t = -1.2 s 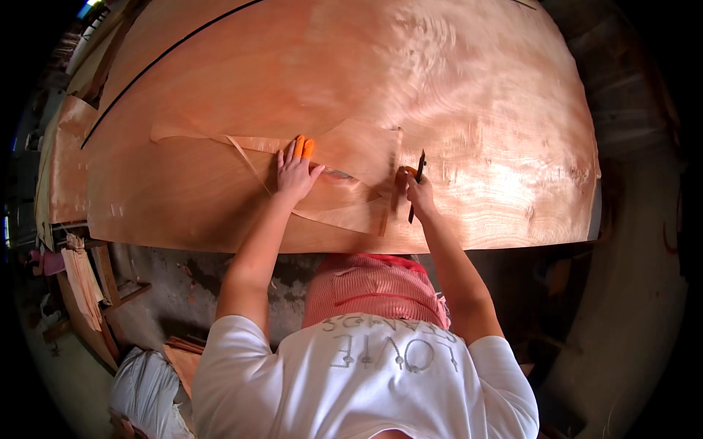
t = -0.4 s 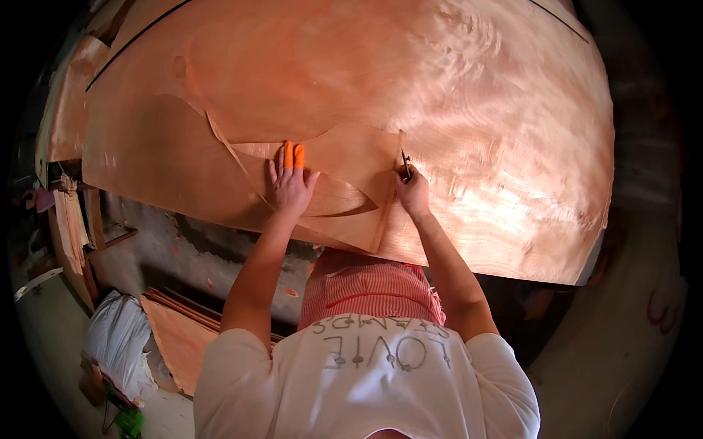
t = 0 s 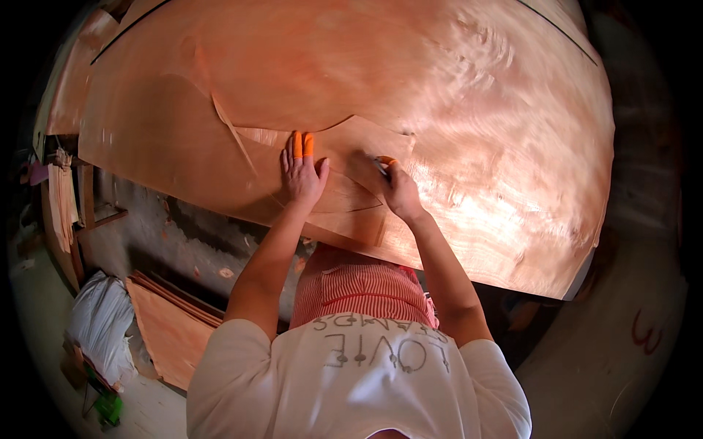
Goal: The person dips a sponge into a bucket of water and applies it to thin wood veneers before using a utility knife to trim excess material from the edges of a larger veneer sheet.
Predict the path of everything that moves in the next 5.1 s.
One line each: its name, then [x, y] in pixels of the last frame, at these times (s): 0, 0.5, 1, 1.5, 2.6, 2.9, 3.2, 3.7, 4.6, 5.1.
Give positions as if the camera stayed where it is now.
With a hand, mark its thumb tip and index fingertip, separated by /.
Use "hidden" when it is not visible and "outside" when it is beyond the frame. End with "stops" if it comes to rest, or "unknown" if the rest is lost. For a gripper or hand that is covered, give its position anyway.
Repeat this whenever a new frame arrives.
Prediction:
black utility knife: [381, 168] [348, 171] [332, 165] [405, 165] [385, 139] [392, 183] [392, 190] [421, 133] [370, 236] [369, 200]
long thin wood veneer strip: [269, 151] [260, 150] [259, 148] [262, 148] [269, 152] [271, 154] [273, 148] [265, 148] [217, 160] [141, 170]
left hand: [326, 159]/[308, 136] [309, 154]/[298, 134] [314, 152]/[298, 132] [330, 156]/[301, 133] [342, 157]/[341, 136] [343, 160]/[344, 138] [343, 160]/[346, 137] [344, 159]/[345, 136] [219, 157]/[221, 155] [90, 102]/[106, 91]
right hand: [380, 175]/[384, 165] [359, 188]/[352, 166] [344, 178]/[333, 158] [421, 161]/[395, 166] [384, 147]/[388, 143] [395, 195]/[401, 194] [391, 205]/[397, 201] [409, 144]/[419, 133] [361, 244]/[370, 224] [355, 210]/[345, 192]

